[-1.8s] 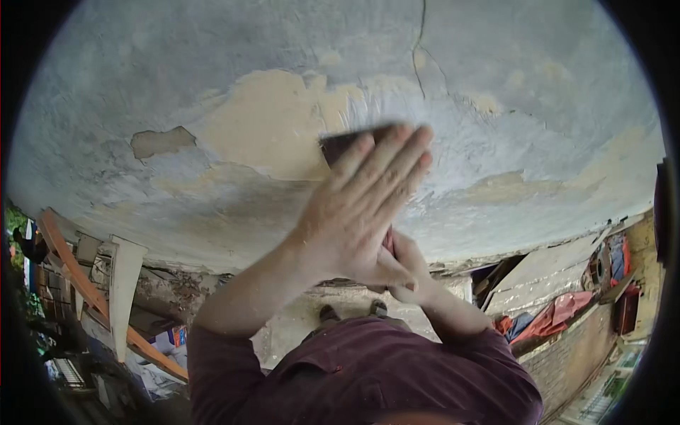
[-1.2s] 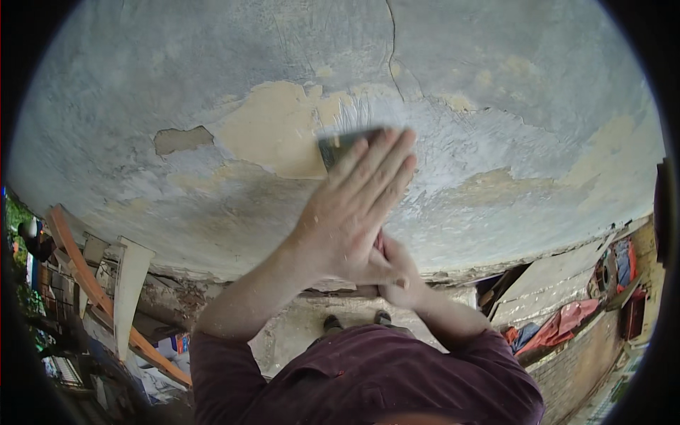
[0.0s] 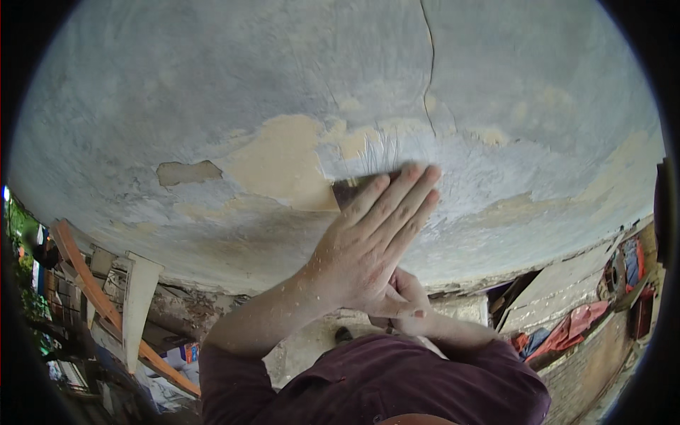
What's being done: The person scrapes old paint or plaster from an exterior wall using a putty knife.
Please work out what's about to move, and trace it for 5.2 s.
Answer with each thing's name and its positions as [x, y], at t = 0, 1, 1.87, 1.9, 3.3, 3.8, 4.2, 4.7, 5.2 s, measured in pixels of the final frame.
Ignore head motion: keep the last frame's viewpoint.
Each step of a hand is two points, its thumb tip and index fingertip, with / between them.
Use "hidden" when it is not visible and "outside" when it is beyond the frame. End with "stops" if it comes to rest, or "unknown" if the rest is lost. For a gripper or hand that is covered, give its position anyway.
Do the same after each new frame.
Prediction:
putty knife with red-brown handle: [377, 228] [371, 249] [352, 230] [350, 228] [392, 292] [376, 294] [360, 231] [354, 257] [341, 250]
right hand: [370, 281]/[365, 267] [364, 291]/[360, 275] [357, 287]/[353, 281] [362, 280]/[357, 276] [385, 318]/[380, 303] [416, 326]/[398, 304] [420, 284]/[420, 261] [347, 238]/[341, 260] [341, 226]/[329, 258]

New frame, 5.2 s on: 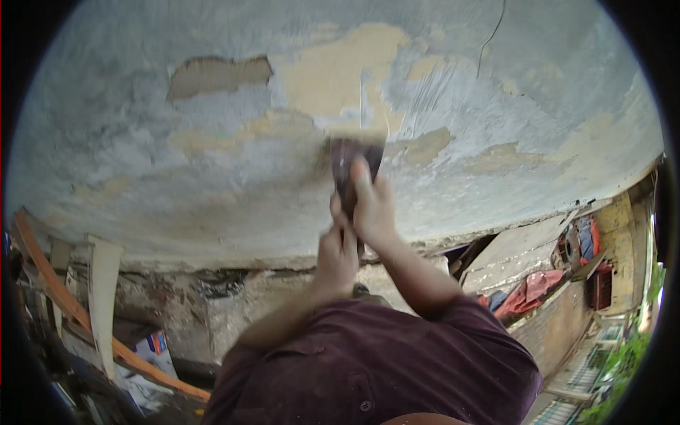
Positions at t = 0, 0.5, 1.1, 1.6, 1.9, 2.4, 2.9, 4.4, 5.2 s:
putty knife with red-brown handle: [351, 189] [352, 171] [338, 152] [326, 187] [379, 186] [403, 129] [394, 145] [376, 125] [362, 162]
left hand: [353, 217]/[361, 225] [354, 211]/[362, 225] [338, 196]/[350, 207] [332, 218]/[343, 205] [369, 237]/[357, 202] [449, 205]/[496, 113] [454, 217]/[508, 133] [447, 198]/[508, 123] [424, 206]/[478, 139]
right hand: [360, 161]/[341, 196] [356, 142]/[339, 187] [354, 109]/[328, 154] [369, 232]/[364, 209] [382, 247]/[379, 238] [403, 190]/[393, 194] [395, 216]/[386, 216] [379, 204]/[377, 215] [364, 215]/[360, 216]

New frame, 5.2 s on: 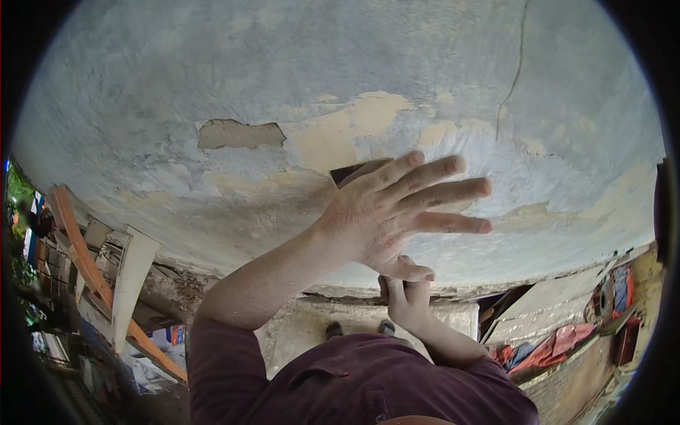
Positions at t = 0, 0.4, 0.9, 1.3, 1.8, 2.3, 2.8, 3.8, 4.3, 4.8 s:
putty knife with red-brown handle: [382, 218] [360, 221] [396, 269] [426, 305] [473, 268] [505, 219] [511, 220] [474, 211] [477, 195] [503, 188]
left hand: [435, 270]/[494, 211] [414, 279]/[470, 213] [343, 298]/[298, 253] [379, 293]/[371, 278] [378, 302]/[375, 294] [278, 277]/[272, 267] [270, 223]/[234, 205] [274, 219]/[244, 200] [274, 220]/[245, 200] [279, 220]/[250, 198]
right hand: [382, 266]/[380, 266] [366, 273]/[365, 277] [424, 306]/[430, 289] [456, 313]/[466, 299] [508, 272]/[475, 261] [594, 341]/[553, 276] [595, 350]/[558, 288] [583, 326]/[527, 262] [616, 301]/[544, 241] [642, 309]/[588, 244]

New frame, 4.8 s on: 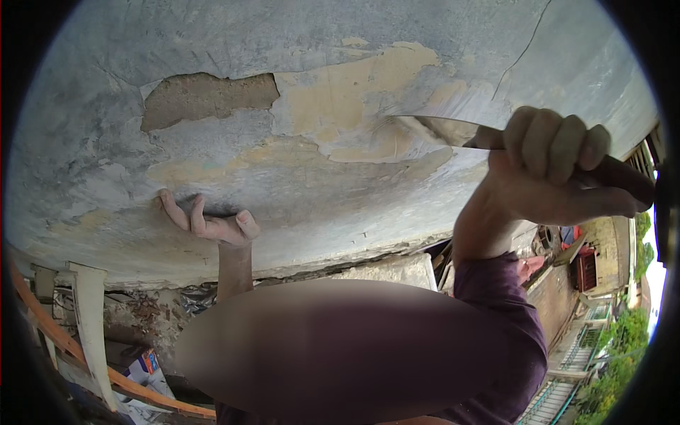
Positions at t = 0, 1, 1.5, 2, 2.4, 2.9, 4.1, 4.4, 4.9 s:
putty knife with red-brown handle: [501, 140] [529, 148] [552, 120] [561, 129] [560, 122] [545, 134] [563, 128] [533, 145] [489, 160]
right hand: [628, 222]/[587, 181] [612, 241]/[595, 194] [629, 179]/[609, 151] [632, 190]/[619, 163] [634, 196]/[614, 160] [615, 214]/[586, 159] [640, 207]/[619, 170] [609, 200]/[572, 163] [553, 193]/[494, 166]

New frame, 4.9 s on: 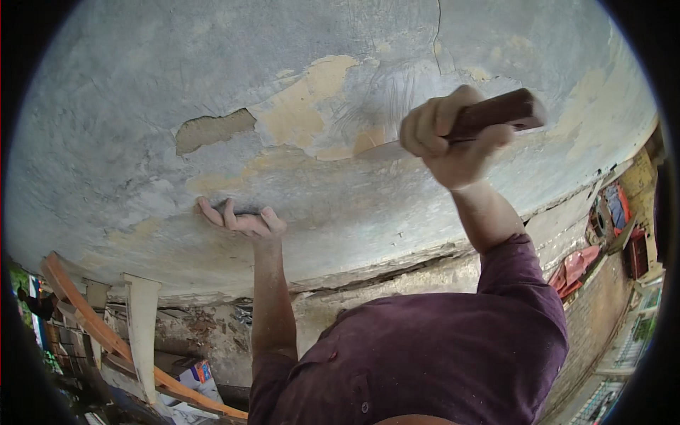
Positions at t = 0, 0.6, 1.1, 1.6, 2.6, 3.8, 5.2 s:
putty knife with red-brown handle: [436, 127] [462, 140] [451, 142] [471, 129] [446, 140] [460, 108] [459, 154]
left hand: [265, 209]/[232, 199] [261, 207]/[229, 198] [262, 212]/[228, 203] [265, 202]/[230, 193] [265, 206]/[230, 199] [323, 360]/[318, 363] [307, 337]/[307, 344]
right hand: [522, 144]/[444, 132] [572, 190]/[507, 151] [557, 186]/[479, 149] [589, 169]/[520, 140] [553, 176]/[466, 145] [608, 162]/[522, 120] [572, 229]/[497, 178]

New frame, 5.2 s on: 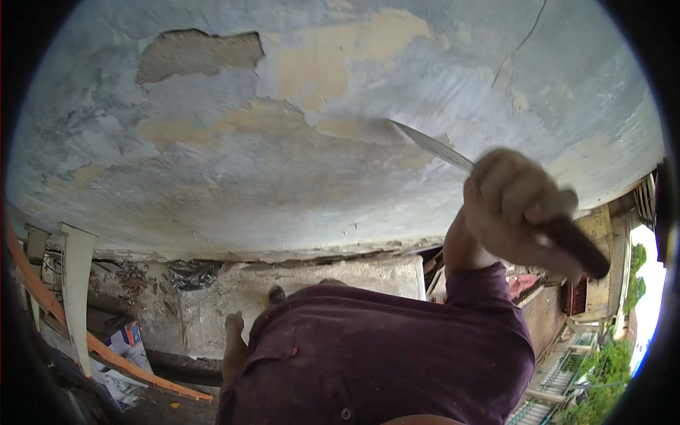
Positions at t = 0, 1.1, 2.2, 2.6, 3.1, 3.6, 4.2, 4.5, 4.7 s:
putty knife with red-brown handle: [491, 181] [384, 233] [356, 249] [300, 246] [369, 246] [447, 140] [392, 168] [364, 192] [346, 191]
left hand: [239, 311]/[239, 318] [294, 272]/[280, 249] [328, 262]/[307, 231] [296, 258]/[307, 254] [353, 270]/[359, 263] [420, 207]/[414, 201] [383, 218]/[375, 192] [352, 236]/[361, 232] [338, 236]/[348, 238]
right hand: [570, 286]/[532, 224] [370, 241]/[364, 243] [361, 273]/[355, 269] [313, 288]/[308, 275] [380, 244]/[360, 247] [465, 147]/[440, 169] [414, 168]/[401, 195] [375, 186]/[363, 213] [344, 187]/[340, 206]

